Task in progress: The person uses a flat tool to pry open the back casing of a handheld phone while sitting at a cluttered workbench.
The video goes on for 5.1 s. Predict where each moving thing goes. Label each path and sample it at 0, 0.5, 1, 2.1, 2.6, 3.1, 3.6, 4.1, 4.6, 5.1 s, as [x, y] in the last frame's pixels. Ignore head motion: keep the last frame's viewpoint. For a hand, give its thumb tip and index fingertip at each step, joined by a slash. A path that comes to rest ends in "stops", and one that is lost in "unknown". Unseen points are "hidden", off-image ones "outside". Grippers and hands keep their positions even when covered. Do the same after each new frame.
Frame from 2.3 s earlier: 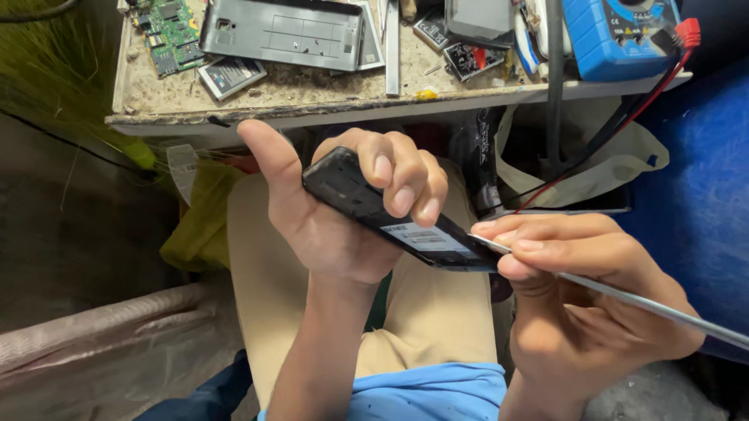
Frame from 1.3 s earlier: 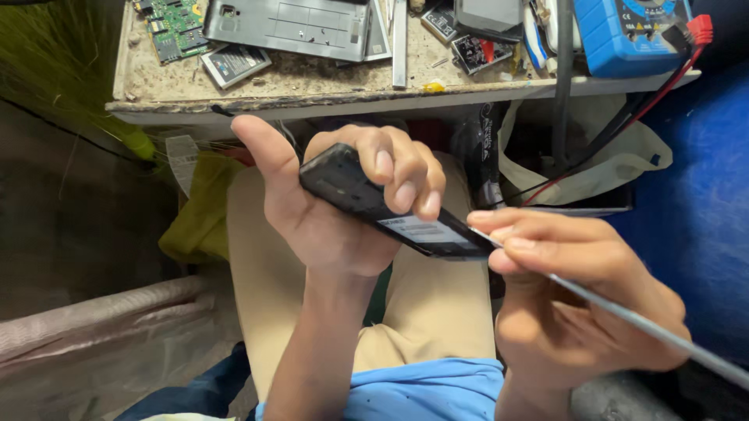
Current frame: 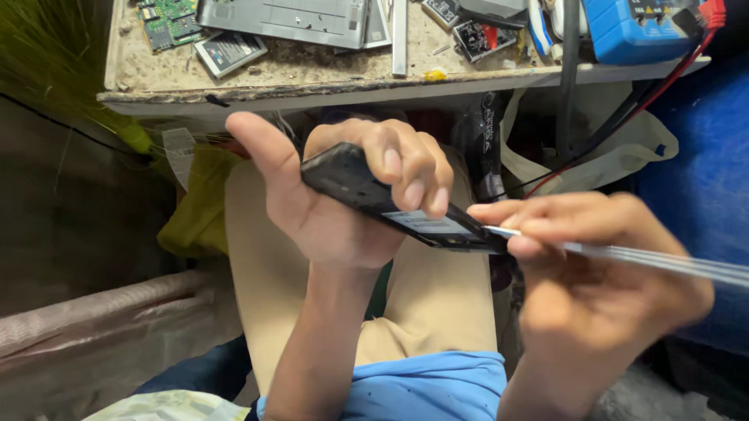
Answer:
black phone with white label: [399, 206] [422, 209] [443, 211] [430, 195] [439, 200] [496, 178] [478, 161] [440, 141] [438, 146] [438, 148]
flat metal pry tool: [638, 256] [647, 200] [574, 178] [681, 258] [589, 182] [720, 239] outside [659, 182] [664, 187] [662, 192]
left hand: [230, 123]/[388, 193] [271, 109]/[416, 188] [331, 86]/[440, 172] [293, 84]/[433, 156] [335, 79]/[451, 122] [489, 171]/[495, 123] [477, 174]/[472, 110] [439, 151]/[437, 90] [437, 157]/[434, 91] [436, 158]/[437, 101]
right hand: [526, 231]/[530, 236] [509, 215]/[528, 226] [531, 232]/[520, 231] [514, 233]/[533, 232] [531, 204]/[521, 206] [594, 203]/[605, 218] [653, 205]/[657, 219] [506, 140]/[516, 147] [506, 143]/[519, 149] [509, 150]/[520, 156]

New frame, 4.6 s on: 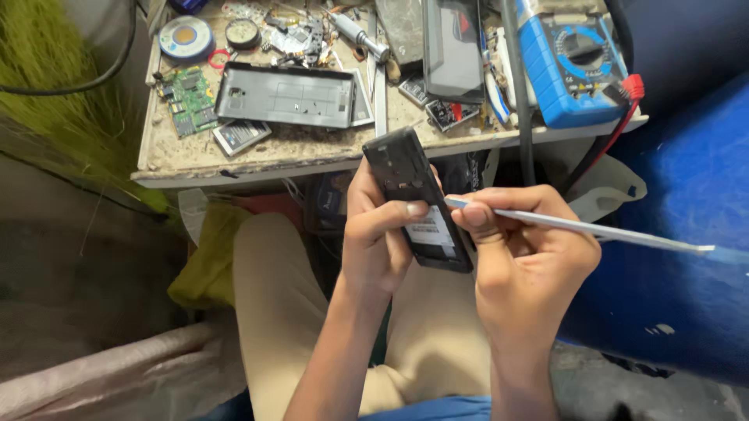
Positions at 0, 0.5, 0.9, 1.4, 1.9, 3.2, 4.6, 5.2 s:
black phone with white label: [418, 201] [418, 203] [416, 205] [417, 203] [416, 203] [425, 205] [421, 212] [430, 216]
flat metal pry tool: [597, 230] [594, 235] [591, 248] [593, 247] [592, 253] [604, 220] [599, 213] [619, 240]
left hand: [417, 210]/[412, 157] [416, 212]/[414, 165] [415, 213]/[414, 163] [416, 213]/[414, 159] [414, 216]/[409, 157] [428, 219]/[418, 177] [435, 229]/[415, 174] [444, 228]/[422, 164]
right hand: [470, 199]/[483, 202] [472, 204]/[484, 208] [470, 209]/[481, 217] [471, 208]/[483, 219] [469, 210]/[484, 220] [494, 212]/[499, 221] [485, 217]/[503, 231] [496, 221]/[509, 225]

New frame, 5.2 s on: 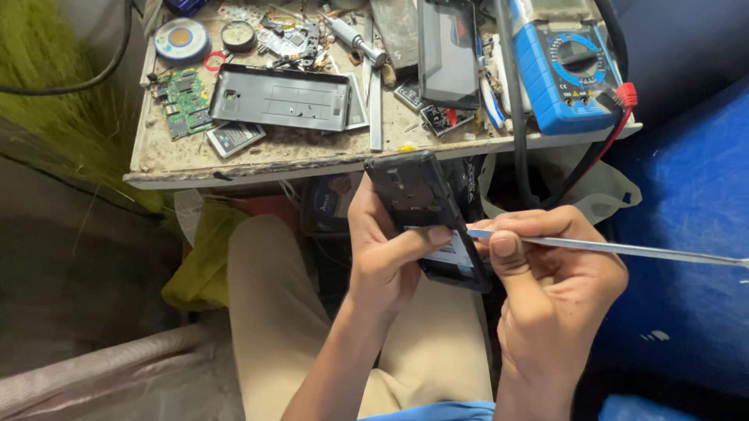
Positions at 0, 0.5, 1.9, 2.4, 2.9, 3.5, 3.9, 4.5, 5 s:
black phone with white label: [427, 221] [425, 218] [404, 191] [367, 127] [360, 133] [357, 137] [365, 139] [375, 159] [367, 149]
flat metal pry tool: [618, 248] [612, 277] [604, 234] [541, 146] [531, 151] [535, 160] [552, 154] [483, 141] [548, 142]
left hand: [442, 233]/[420, 168] [439, 230]/[414, 166] [421, 200]/[385, 144] [365, 125]/[322, 75] [356, 129]/[315, 84] [350, 132]/[313, 87] [368, 135]/[318, 89] [377, 151]/[344, 92] [368, 144]/[321, 84]
right hand: [494, 226]/[507, 231] [488, 227]/[501, 240] [461, 196]/[477, 197] [430, 127]/[440, 133] [416, 140]/[426, 151] [409, 144]/[423, 150] [415, 144]/[431, 155] [422, 171]/[428, 176] [449, 156]/[452, 161]

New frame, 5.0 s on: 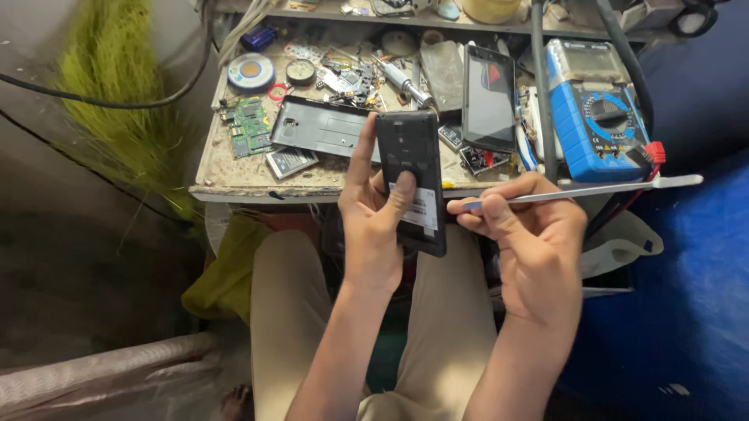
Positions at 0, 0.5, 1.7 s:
flat metal pry tool: [580, 192] [577, 208] [560, 257]
right hand: [489, 195]/[490, 200] [474, 179]/[480, 184] [462, 181]/[476, 184]

